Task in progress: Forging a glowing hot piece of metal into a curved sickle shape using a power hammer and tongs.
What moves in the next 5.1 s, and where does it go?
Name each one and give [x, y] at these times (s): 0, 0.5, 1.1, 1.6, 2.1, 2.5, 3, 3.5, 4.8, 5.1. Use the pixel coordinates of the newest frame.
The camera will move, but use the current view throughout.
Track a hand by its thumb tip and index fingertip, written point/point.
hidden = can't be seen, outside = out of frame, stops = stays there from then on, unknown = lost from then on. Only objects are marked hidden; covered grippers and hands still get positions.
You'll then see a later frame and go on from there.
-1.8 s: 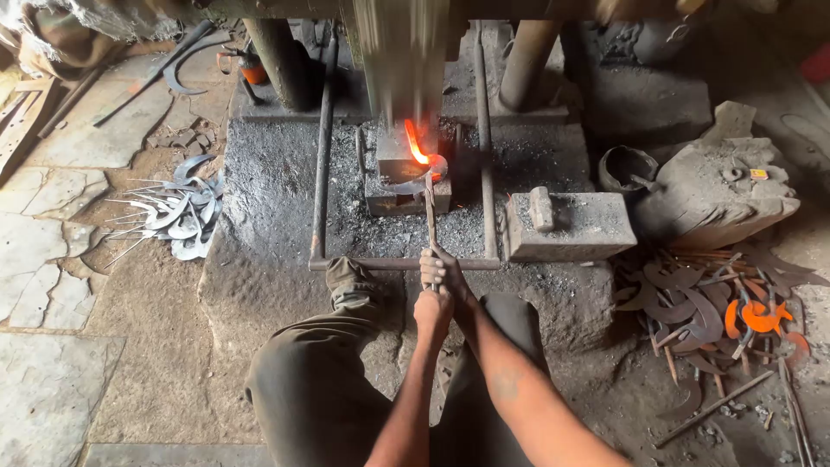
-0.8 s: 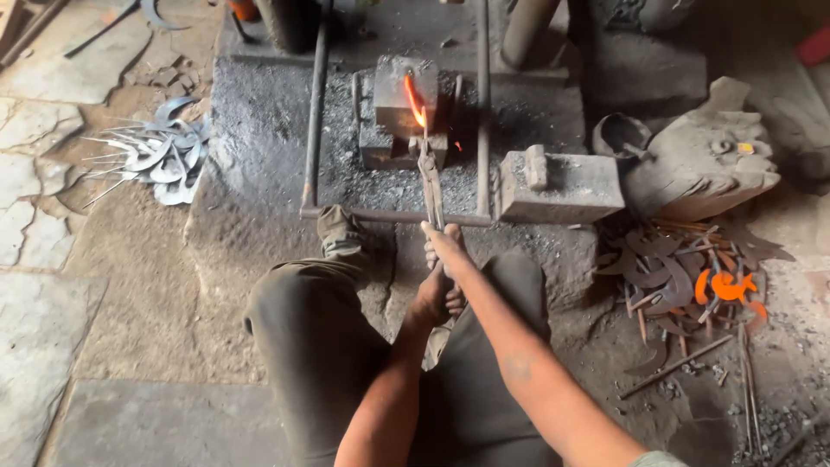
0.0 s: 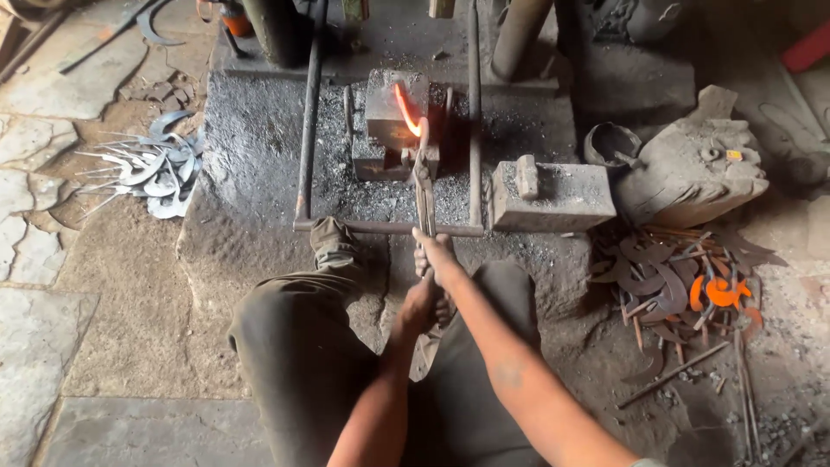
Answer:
left hand: [430, 267]/[439, 297] [429, 260]/[437, 289] [426, 268]/[435, 297] [425, 262]/[426, 287] [422, 265]/[427, 292] [421, 267]/[431, 300] [419, 263]/[409, 278] [418, 265]/[425, 298] [420, 257]/[422, 281] [419, 264]/[413, 281]

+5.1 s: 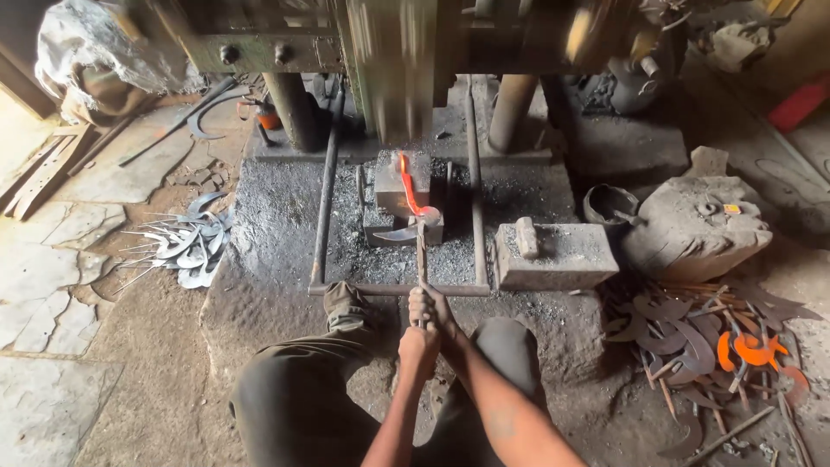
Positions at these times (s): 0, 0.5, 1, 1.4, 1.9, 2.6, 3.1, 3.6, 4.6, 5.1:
left hand: [431, 322]/[426, 339] [425, 320]/[433, 355] [429, 319]/[424, 336] [429, 320]/[438, 354] [430, 310]/[425, 327] [432, 318]/[439, 350] [431, 315]/[425, 329] [435, 313]/[441, 346] [430, 312]/[437, 344] [434, 319]/[429, 333]

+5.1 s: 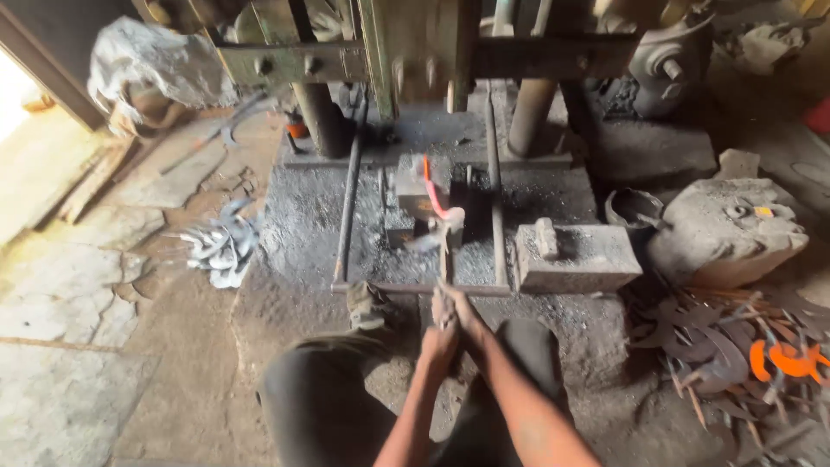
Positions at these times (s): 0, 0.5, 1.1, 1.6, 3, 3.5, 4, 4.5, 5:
left hand: [455, 320]/[450, 335] [449, 318]/[455, 345] [459, 317]/[461, 334] [456, 321]/[467, 343] [463, 322]/[471, 357] [462, 325]/[454, 341] [464, 317]/[472, 352] [469, 319]/[469, 339] [470, 325]/[480, 345]

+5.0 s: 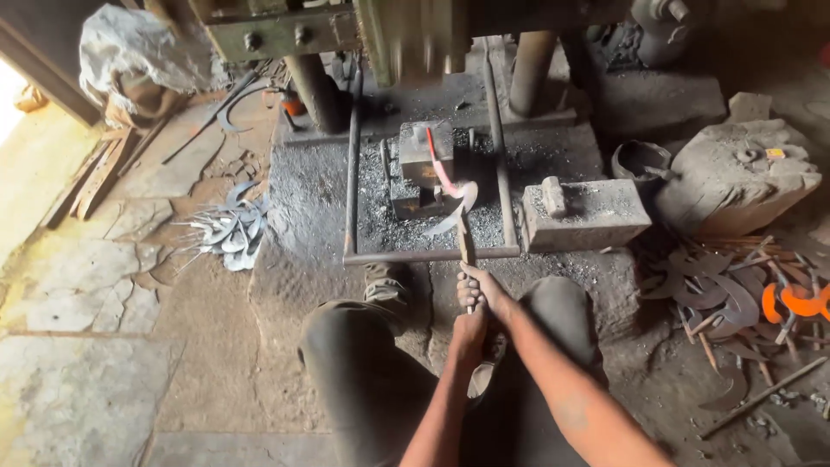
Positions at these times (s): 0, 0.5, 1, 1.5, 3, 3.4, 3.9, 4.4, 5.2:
long iron tongs: [467, 254] [478, 266] [478, 227] [470, 206] [436, 204] [440, 211] [452, 225] [464, 265] [465, 265]
sickle blade with glowing tang: [458, 192] [451, 191] [458, 144] [454, 131] [395, 147] [400, 152] [419, 167] [439, 200] [457, 191]
left hand: [481, 298]/[492, 317] [489, 304]/[507, 333] [471, 282]/[477, 298] [467, 253]/[484, 270] [440, 238]/[466, 254] [442, 246]/[466, 263] [464, 269]/[484, 287] [486, 321]/[494, 335] [481, 320]/[478, 338]
right hand: [461, 262]/[464, 276] [464, 276]/[477, 287] [465, 241]/[470, 249] [468, 226]/[473, 228] [437, 223]/[442, 233] [442, 232]/[447, 242] [443, 239]/[452, 252] [457, 280]/[466, 297] [458, 275]/[464, 293]

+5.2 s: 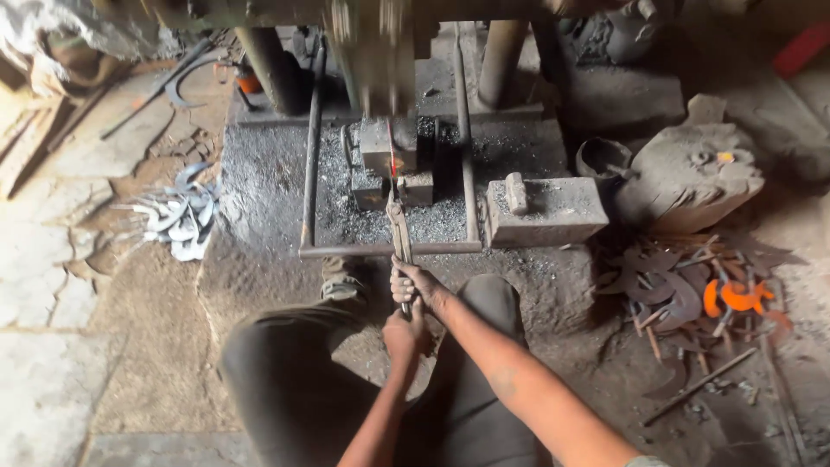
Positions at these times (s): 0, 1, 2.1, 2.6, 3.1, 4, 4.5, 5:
long iron tongs: [402, 246] [395, 252] [383, 271] [263, 193] [454, 251] [592, 261] [584, 254] [635, 232]
sickle blade with glowing tang: [394, 173] [393, 168] [334, 192] [150, 166] [148, 193] hidden hidden hidden
left hand: [417, 299]/[415, 317] [405, 302]/[410, 323] [429, 353]/[429, 355] unknown
right hand: [394, 256]/[400, 274] [383, 260]/[395, 279] [381, 295]/[395, 308] [268, 204]/[284, 199] [443, 241]/[441, 251] [611, 234]/[603, 258] [606, 228]/[598, 250] [593, 228]/[577, 238]

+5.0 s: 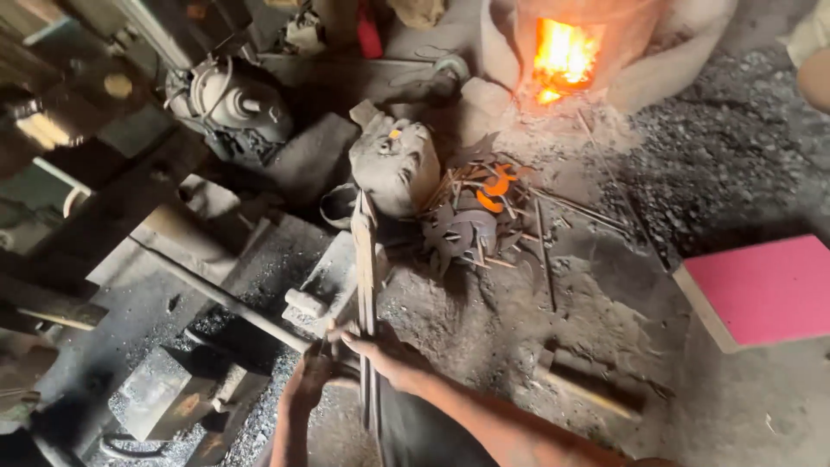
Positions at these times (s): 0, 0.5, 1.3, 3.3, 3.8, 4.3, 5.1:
long iron tongs: [367, 305] [489, 314] [563, 126] [547, 128] [485, 121] [314, 291] [235, 375]
sickle blank with thick glowing tang: hidden hidden hidden hidden [519, 68] [313, 131] [181, 247]
left hand: [319, 348]/[325, 358] [483, 396]/[480, 433] [563, 141]/[560, 149] [551, 135]/[547, 141] [483, 172]/[473, 176] [326, 364]/[307, 372] outside
right hand: [342, 337]/[342, 354] [497, 351]/[480, 338] [650, 455]/[652, 460] unknown

